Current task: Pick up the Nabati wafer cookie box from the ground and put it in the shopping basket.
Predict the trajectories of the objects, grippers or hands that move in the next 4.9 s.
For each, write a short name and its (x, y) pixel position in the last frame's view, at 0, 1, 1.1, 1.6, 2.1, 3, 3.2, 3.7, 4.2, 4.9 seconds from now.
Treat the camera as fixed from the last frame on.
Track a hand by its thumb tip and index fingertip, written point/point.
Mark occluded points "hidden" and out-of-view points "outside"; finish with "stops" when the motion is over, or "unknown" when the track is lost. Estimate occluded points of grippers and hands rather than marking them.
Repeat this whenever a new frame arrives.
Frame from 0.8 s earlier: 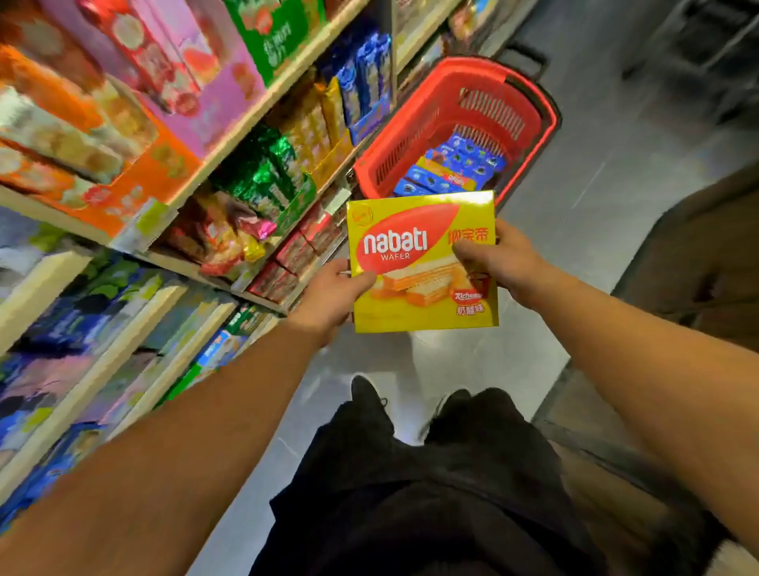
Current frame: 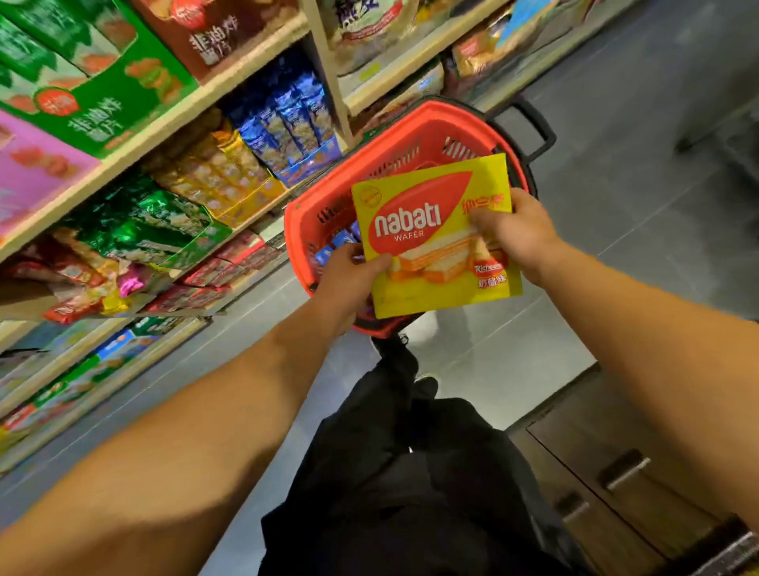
yellow Nabati wafer box: (436, 235) (453, 194) (449, 200) (444, 203) (452, 205) (452, 205) (452, 205) (452, 205) hidden hidden
left hand: (395, 252)/(382, 247) (435, 203)/(425, 209) (433, 211)/(427, 215) (439, 206)/(421, 208) (437, 199)/(419, 199) (370, 374)/(317, 376) (325, 463)/(273, 473) outside outside outside
right hand: (466, 214)/(472, 204) (465, 163)/(470, 150) (459, 171)/(464, 160) (451, 201)/(451, 181) (463, 193)/(449, 166) (407, 311)/(366, 280) (358, 387)/(303, 364) outside/(141, 572) outside outside

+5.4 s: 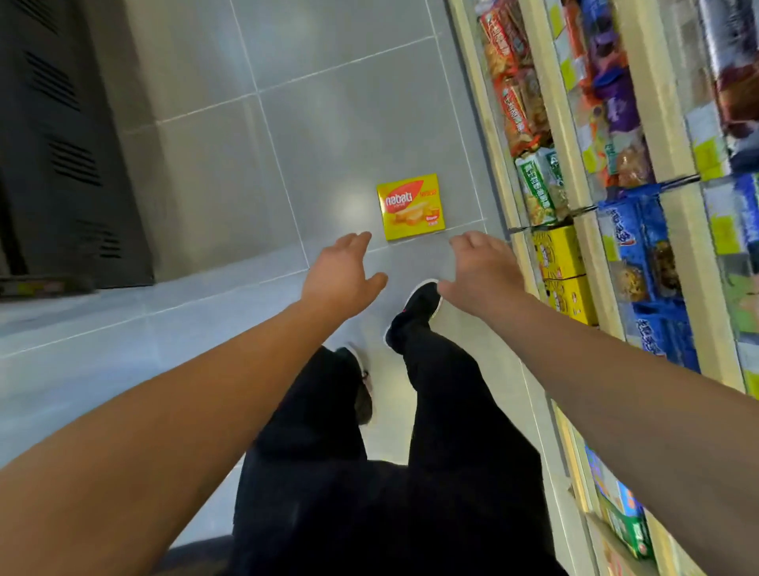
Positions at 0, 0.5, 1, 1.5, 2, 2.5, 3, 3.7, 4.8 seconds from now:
yellow Nabati wafer box: (410, 207) (410, 207) (411, 207) (408, 212) (416, 215) (486, 272) (535, 525) outside outside
left hand: (383, 272)/(365, 230) (378, 201)/(367, 183) (392, 204)/(380, 197) (394, 213)/(381, 206) (392, 203)/(381, 195) (471, 242)/(459, 220) (560, 532)/(567, 500) outside outside
right hand: (439, 279)/(457, 241) (418, 210)/(434, 196) (425, 205)/(441, 202) (418, 210)/(437, 211) (433, 211)/(448, 215) (518, 281)/(521, 293) outside outside outside

